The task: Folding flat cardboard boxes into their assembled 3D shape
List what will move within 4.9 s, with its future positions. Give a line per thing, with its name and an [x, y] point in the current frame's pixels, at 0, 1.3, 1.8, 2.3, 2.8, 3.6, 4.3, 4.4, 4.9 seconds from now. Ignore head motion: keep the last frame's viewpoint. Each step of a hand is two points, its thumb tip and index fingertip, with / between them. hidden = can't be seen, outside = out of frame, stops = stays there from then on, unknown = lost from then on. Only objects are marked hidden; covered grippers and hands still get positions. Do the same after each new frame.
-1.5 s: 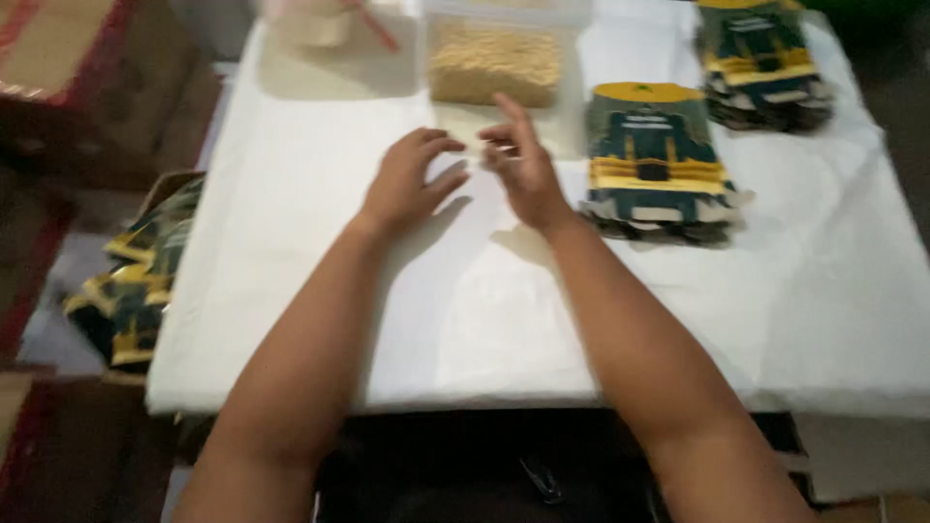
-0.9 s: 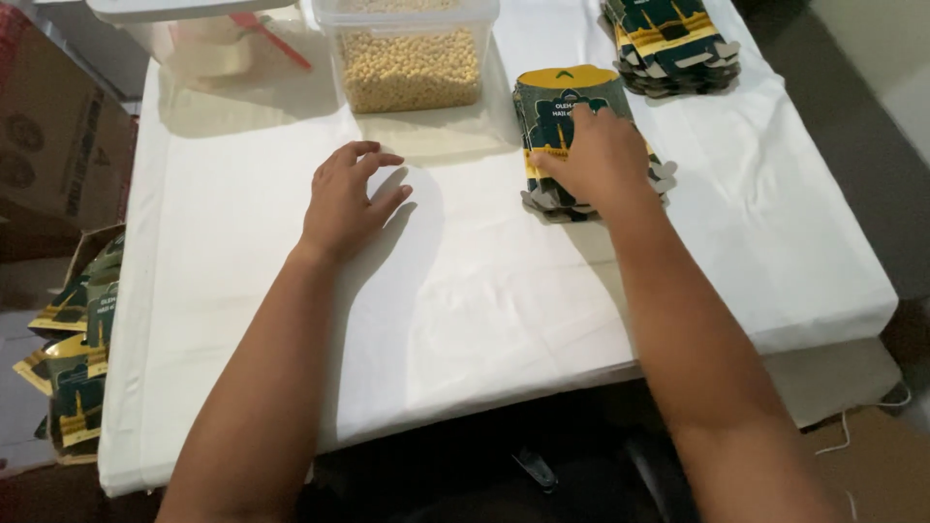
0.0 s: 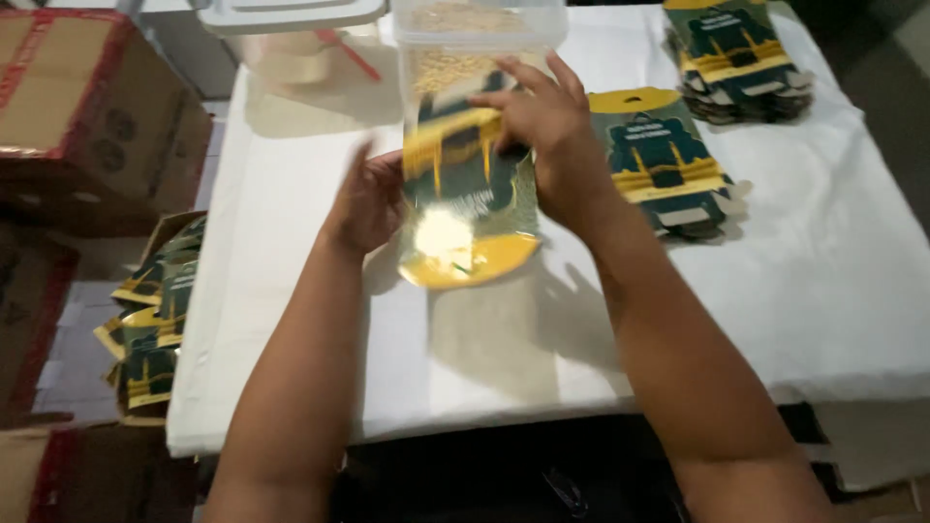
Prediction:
green and yellow cardboard gift box: [468, 186] [462, 141] [470, 165] [459, 165] [462, 163] [468, 161] [456, 166] [454, 159] [510, 141]
left hand: [376, 140]/[438, 152] [489, 196]/[432, 116] [451, 192]/[447, 160] [427, 155]/[432, 121] [488, 209]/[489, 161] [475, 210]/[468, 185] [399, 166]/[356, 90] [414, 162]/[379, 99] [500, 200]/[498, 169]
right hand: [494, 137]/[504, 148] [496, 176]/[504, 135] [498, 174]/[487, 155] [525, 176]/[513, 141] [489, 220]/[508, 158] [484, 192]/[492, 178] [474, 218]/[515, 179] [487, 194]/[517, 169] [521, 154]/[514, 146]

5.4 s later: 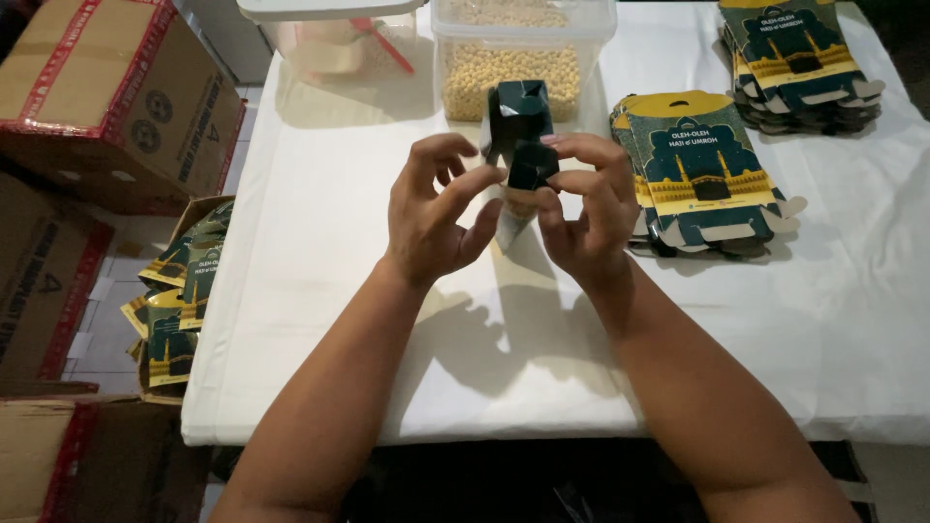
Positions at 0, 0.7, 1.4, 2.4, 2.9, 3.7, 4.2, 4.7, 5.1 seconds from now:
green and yellow cardboard gift box: [519, 157] [514, 143] [503, 138] [522, 151] [520, 150] [498, 150] [496, 153] [490, 158] [496, 139]
left hand: [496, 191]/[506, 165] [518, 203]/[516, 179] [524, 209]/[498, 171] [493, 176]/[498, 153] [519, 177]/[511, 143] [503, 171]/[512, 149] [500, 176]/[512, 145] [502, 179]/[506, 170] [482, 160]/[458, 132]
right hand: [540, 194]/[547, 184] [525, 194]/[531, 187] [517, 216]/[512, 173] [504, 174]/[528, 161] [521, 157]/[530, 165] [524, 167]/[516, 124] [517, 172]/[515, 128] [519, 166]/[506, 144] [528, 158]/[540, 125]

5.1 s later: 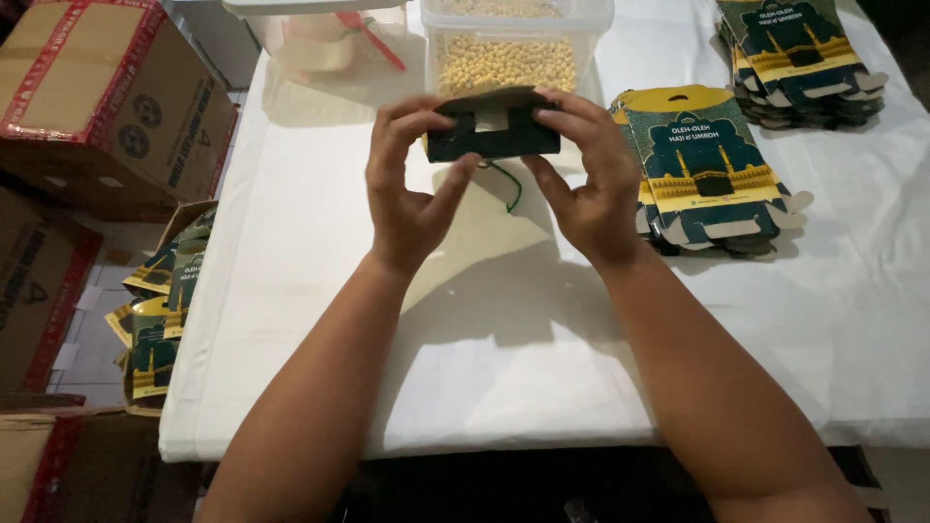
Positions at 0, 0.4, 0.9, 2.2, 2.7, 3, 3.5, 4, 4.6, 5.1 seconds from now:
green and yellow cardboard gift box: [491, 131] [481, 133] [489, 149] [508, 157] [506, 156] [499, 134] [503, 164] [500, 167] [505, 161] [493, 79]
left hand: [476, 153]/[451, 124] [454, 147]/[403, 96] [459, 153]/[450, 96] [508, 205]/[486, 165] [521, 204]/[491, 151] [499, 193]/[437, 87] [482, 207]/[473, 143] [482, 217]/[467, 157] [492, 175]/[466, 129] [440, 128]/[414, 114]
right hand: [525, 152]/[537, 116] [515, 166]/[534, 132] [480, 223]/[517, 153] [532, 172]/[539, 127] [512, 185]/[540, 113] [522, 167]/[556, 104] [517, 211]/[547, 126] [506, 207]/[536, 157] [506, 181]/[574, 126] [564, 131]/[617, 83]

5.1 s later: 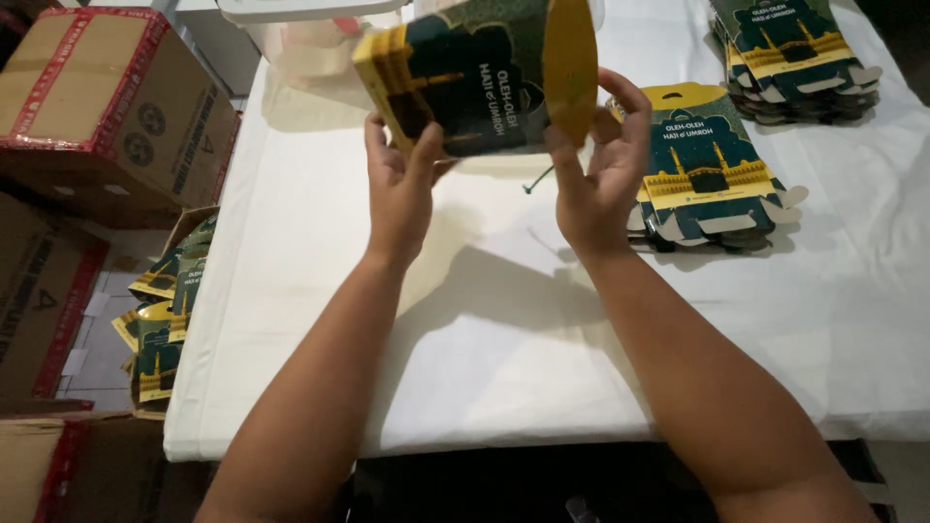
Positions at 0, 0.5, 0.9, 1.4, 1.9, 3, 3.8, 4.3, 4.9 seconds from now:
green and yellow cardboard gift box: [482, 80] [484, 146] [480, 153] [493, 175] [474, 167] [469, 177] [474, 178] [478, 171] [218, 169]
left hand: [432, 129]/[408, 116] [520, 209]/[430, 82] [508, 192]/[407, 82] [505, 205]/[459, 97] [448, 161]/[426, 85] [448, 147]/[424, 168] [426, 142]/[430, 176] [485, 242]/[459, 131] [157, 209]/[136, 198]
right hand: [552, 129]/[603, 81] [550, 137]/[538, 99] [553, 130]/[545, 117] [540, 177]/[503, 165] [530, 158]/[525, 139] [497, 184]/[520, 159] [527, 153]/[519, 151] [514, 175]/[515, 166] [472, 231]/[472, 198]

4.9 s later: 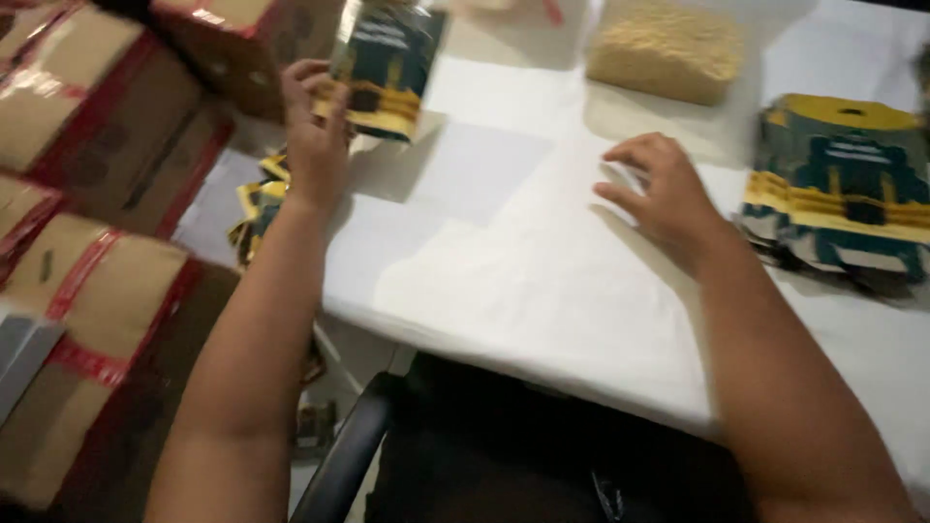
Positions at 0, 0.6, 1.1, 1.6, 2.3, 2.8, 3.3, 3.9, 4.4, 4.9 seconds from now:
green and yellow cardboard gift box: [385, 70] [321, 152] stops
green and yellow cardboard gift box: [843, 182] [843, 182] [843, 182] [855, 182] [718, 108] [669, 87] [655, 82] [678, 113] [679, 106] [694, 102]
left hand: [340, 88]/[326, 73] [280, 131]/[289, 134] [622, 130]/[615, 107] [625, 164]/[625, 140] [538, 49]/[606, 106] [630, 122]/[625, 109] [643, 194]/[621, 40] [652, 172]/[637, 95] [636, 108]/[632, 83] [661, 161]/[676, 124]
right hand: [596, 191]/[605, 159] [604, 191]/[606, 167] [625, 165]/[636, 145] [799, 195]/[865, 176] [761, 100]/[773, 94] [719, 125]/[699, 80] [677, 188]/[636, 92] [676, 140]/[681, 107] [736, 151]/[747, 94] [657, 174]/[727, 103]

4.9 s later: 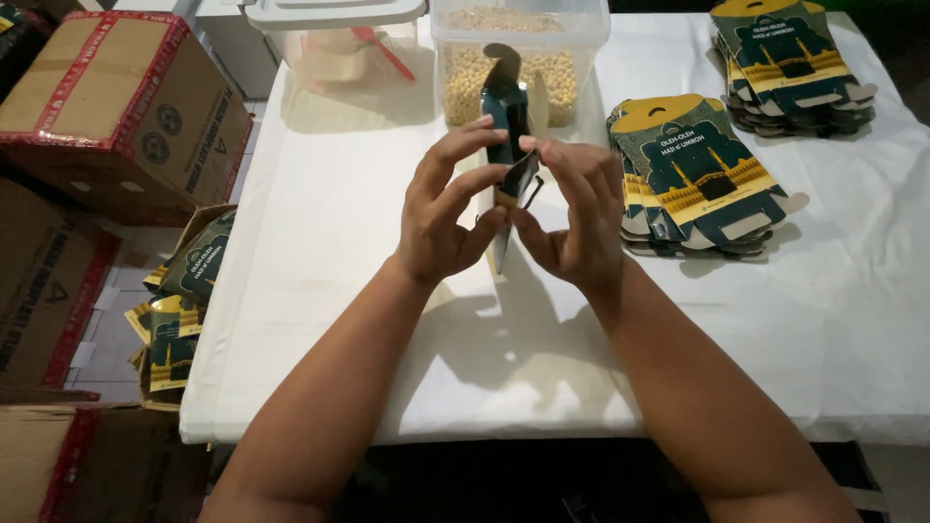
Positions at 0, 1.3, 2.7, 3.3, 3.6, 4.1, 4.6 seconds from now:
green and yellow cardboard gift box: [509, 157] [490, 162] [511, 139] [511, 139] [508, 140] [499, 149] [525, 158]
left hand: [512, 206]/[514, 169] [455, 173]/[413, 93] [509, 199]/[499, 176] [510, 197]/[479, 151] [476, 172]/[459, 141] [471, 175]/[464, 128] [494, 185]/[502, 143]
right hand: [509, 221]/[543, 147] [501, 205]/[541, 180] [527, 183]/[533, 182] [499, 224]/[488, 173] [619, 175]/[627, 136] [558, 146]/[556, 143] [510, 178]/[525, 131]

